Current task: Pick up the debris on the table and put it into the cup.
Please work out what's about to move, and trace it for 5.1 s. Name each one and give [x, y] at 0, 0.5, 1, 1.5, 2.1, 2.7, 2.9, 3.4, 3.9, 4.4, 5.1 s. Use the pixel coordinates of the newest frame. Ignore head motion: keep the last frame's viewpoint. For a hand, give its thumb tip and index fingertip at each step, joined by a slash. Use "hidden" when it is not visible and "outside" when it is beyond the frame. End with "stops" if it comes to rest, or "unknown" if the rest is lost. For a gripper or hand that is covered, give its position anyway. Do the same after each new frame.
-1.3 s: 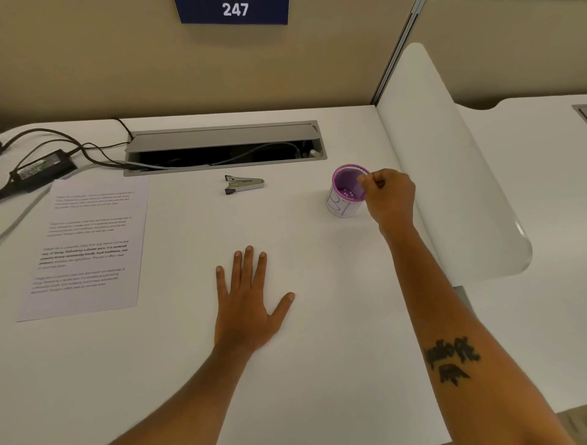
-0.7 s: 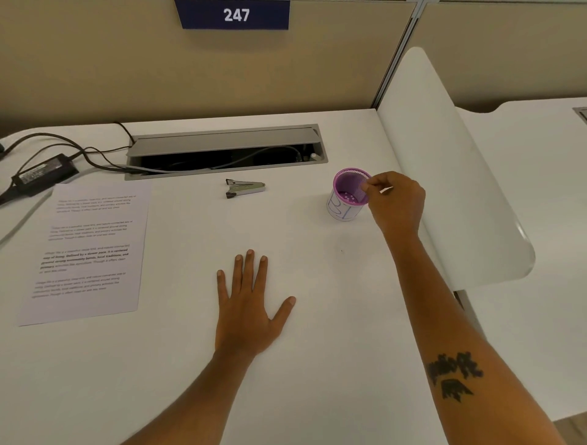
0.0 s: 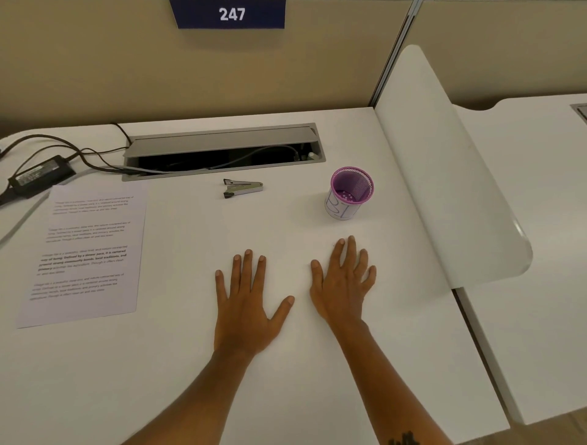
tiny metal staple: [335, 245] [335, 245] [335, 245] [335, 245] [335, 245] [335, 245] [323, 235] [322, 236] [332, 221] [345, 201] [356, 172]
right hand: [318, 263]/[344, 243] [333, 250]/[338, 240] [328, 254]/[330, 239] [332, 261]/[343, 241] [330, 262]/[339, 246] [326, 251]/[331, 243] [325, 246]/[327, 244] [332, 247]/[329, 248] [334, 245]/[331, 250] [359, 215]/[357, 229] [369, 183]/[364, 179]

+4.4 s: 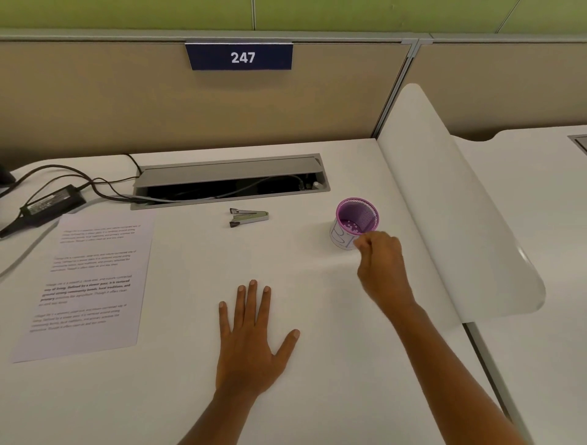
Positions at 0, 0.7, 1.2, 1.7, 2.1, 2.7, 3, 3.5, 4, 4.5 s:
tiny metal staple: [354, 242] [364, 211] hidden hidden hidden hidden hidden hidden hidden hidden
tiny metal staple: [333, 276] [333, 276] [333, 276] [333, 276] [333, 276] [324, 275] [324, 275] [325, 276] [341, 249] [363, 213]
right hand: [365, 246]/[363, 261] [374, 214]/[369, 210] [336, 297]/[345, 280] [334, 294]/[339, 279] [334, 281]/[334, 269] [327, 275]/[325, 273] [330, 274]/[326, 275] [333, 274]/[328, 276] [354, 251]/[349, 256] [374, 209]/[370, 212]

